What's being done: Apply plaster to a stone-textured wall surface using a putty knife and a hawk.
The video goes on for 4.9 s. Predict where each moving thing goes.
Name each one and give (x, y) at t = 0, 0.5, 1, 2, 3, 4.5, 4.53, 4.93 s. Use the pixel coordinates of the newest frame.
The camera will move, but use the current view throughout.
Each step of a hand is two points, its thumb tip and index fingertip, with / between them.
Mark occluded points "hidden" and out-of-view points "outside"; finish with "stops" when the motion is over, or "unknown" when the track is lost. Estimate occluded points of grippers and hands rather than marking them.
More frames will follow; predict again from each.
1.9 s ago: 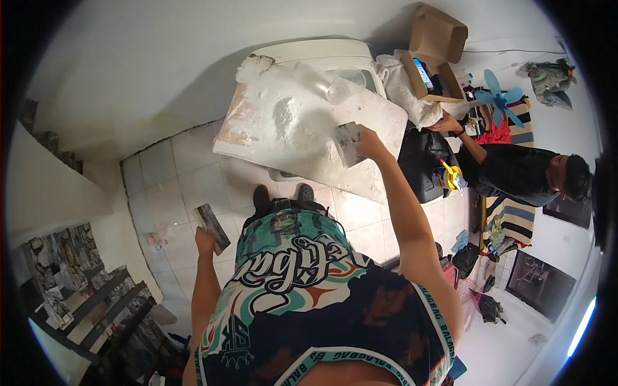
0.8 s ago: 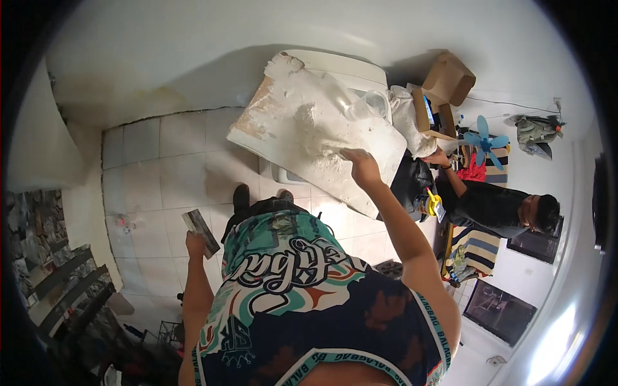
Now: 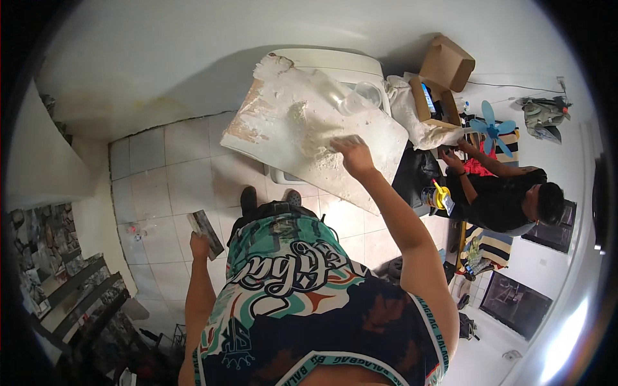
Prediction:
metal scraper with wooden grip: (206, 234) (207, 237) (211, 237) (203, 223) (194, 229) (201, 234) (203, 235) (208, 241)
flat steel putty blade: (344, 143) (333, 136) (332, 127) (353, 146) (342, 149) (335, 132) stops
left hand: (204, 233)/(199, 233) (204, 237)/(200, 236) (209, 237)/(204, 236) (201, 223)/(196, 222) (192, 230)/(189, 227) (199, 234)/(195, 234) (201, 235)/(197, 235) (206, 241)/(200, 240)
right hand: (346, 153)/(332, 143) (337, 147)/(323, 139) (334, 139)/(319, 132) (352, 148)/(353, 143) (346, 158)/(338, 147) (339, 140)/(327, 134) (338, 141)/(326, 135) (335, 149)/(321, 143)

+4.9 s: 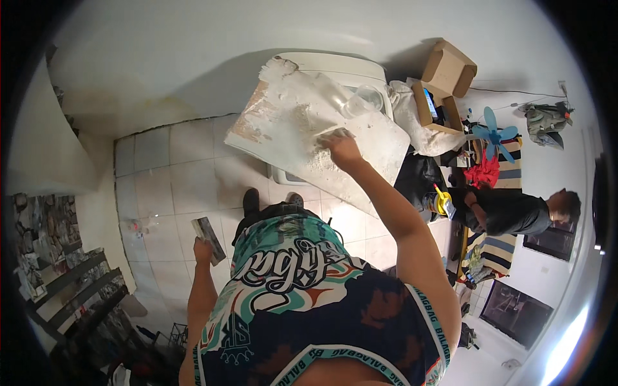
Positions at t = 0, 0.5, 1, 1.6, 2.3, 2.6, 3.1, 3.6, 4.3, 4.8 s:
metal scraper with wooden grip: (210, 240) (212, 238) (209, 238) (207, 231) (203, 226) (205, 231) (208, 230) (210, 239) (204, 218) (201, 183)
flat steel putty blade: (332, 136) (334, 136) (350, 145) (354, 149) (343, 137) (347, 138) (340, 136) (346, 149) (339, 135) (336, 143)
left hand: (207, 241)/(202, 239) (209, 237)/(205, 236) (207, 238)/(203, 237) (205, 231)/(202, 228) (200, 225)/(196, 223) (204, 228)/(201, 228) (206, 229)/(202, 228) (207, 237)/(203, 237) (201, 218)/(196, 215) (197, 182)/(195, 176)
right hand: (336, 151)/(323, 145) (335, 148)/(320, 143) (348, 153)/(335, 147) (358, 158)/(346, 153) (344, 147)/(333, 139) (347, 151)/(336, 145) (344, 147)/(331, 140) (341, 162)/(326, 155) (350, 145)/(338, 139) (345, 154)/(334, 148)

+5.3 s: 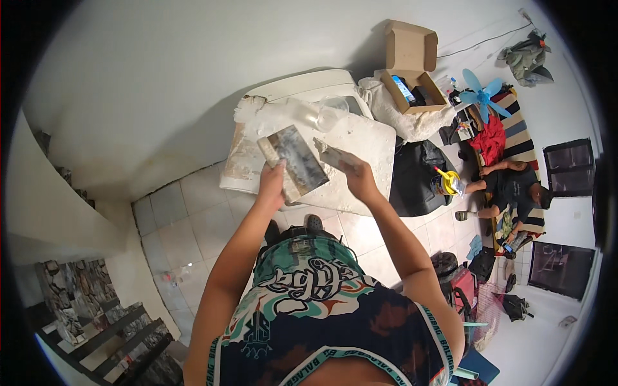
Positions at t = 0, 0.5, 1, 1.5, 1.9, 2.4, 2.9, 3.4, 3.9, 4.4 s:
metal scraper with wooden grip: (294, 163) (304, 155) (306, 153) (310, 135) (287, 151) (288, 155) (277, 144) (263, 128) (233, 191) (238, 192)
flat steel putty blade: (335, 157) (341, 179) (351, 173) (339, 160) (355, 138) (333, 173) (335, 173) (326, 158) (329, 168) (335, 155)
left hand: (282, 162)/(284, 156) (295, 152)/(299, 148) (295, 151)/(297, 144) (306, 153)/(299, 140) (281, 163)/(275, 149) (278, 150)/(279, 143) (274, 144)/(269, 135) (261, 133)/(252, 125) (228, 191)/(223, 185) (235, 193)/(230, 187)
right hand: (343, 165)/(333, 153) (352, 199)/(338, 167) (357, 183)/(347, 163) (349, 158)/(346, 153) (363, 147)/(359, 139) (343, 189)/(328, 164) (339, 183)/(324, 168) (339, 164)/(329, 156) (336, 171)/(327, 168) (348, 159)/(343, 154)

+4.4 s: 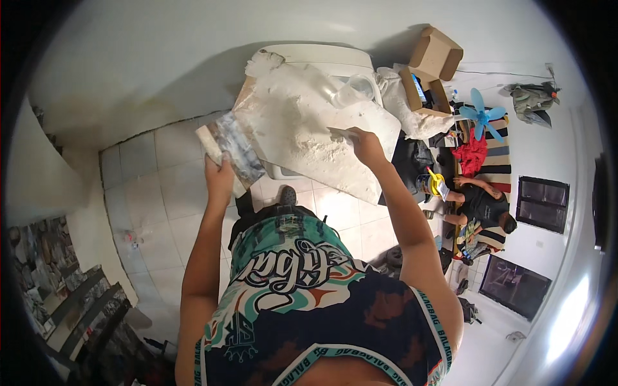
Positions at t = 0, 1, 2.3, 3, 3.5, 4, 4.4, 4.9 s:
metal scraper with wooden grip: (231, 152) (326, 126) (321, 120) (329, 83) (335, 135) (324, 115) (325, 118) (321, 107)
flat steel putty blade: (341, 133) (381, 153) (349, 145) (366, 151) (362, 146) (362, 148) (353, 156) (360, 152)
left hand: (229, 153)/(222, 145) (320, 120)/(318, 112) (314, 115)/(315, 104) (321, 93)/(313, 77) (304, 141)/(323, 132) (317, 110)/(313, 96) (317, 110)/(315, 101) (319, 106)/(315, 91)
right hand: (353, 140)/(349, 134) (378, 160)/(379, 143) (352, 171)/(355, 141) (371, 159)/(368, 154) (373, 149)/(368, 142) (362, 168)/(372, 145) (358, 173)/(357, 146) (356, 176)/(354, 154)

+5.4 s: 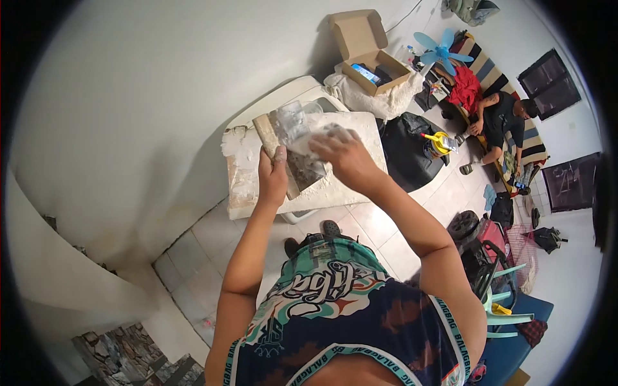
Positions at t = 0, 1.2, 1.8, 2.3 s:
metal scraper with wooden grip: (290, 150) (289, 158) (289, 134) (283, 170)
flat steel putty blade: (317, 142) (324, 171) (333, 158) (336, 136)
left hand: (284, 149)/(280, 139) (277, 151)/(281, 146) (285, 152)/(273, 139) (277, 181)/(274, 166)
right hand: (334, 158)/(314, 144) (346, 189)/(320, 170) (345, 155)/(341, 151) (355, 133)/(350, 127)

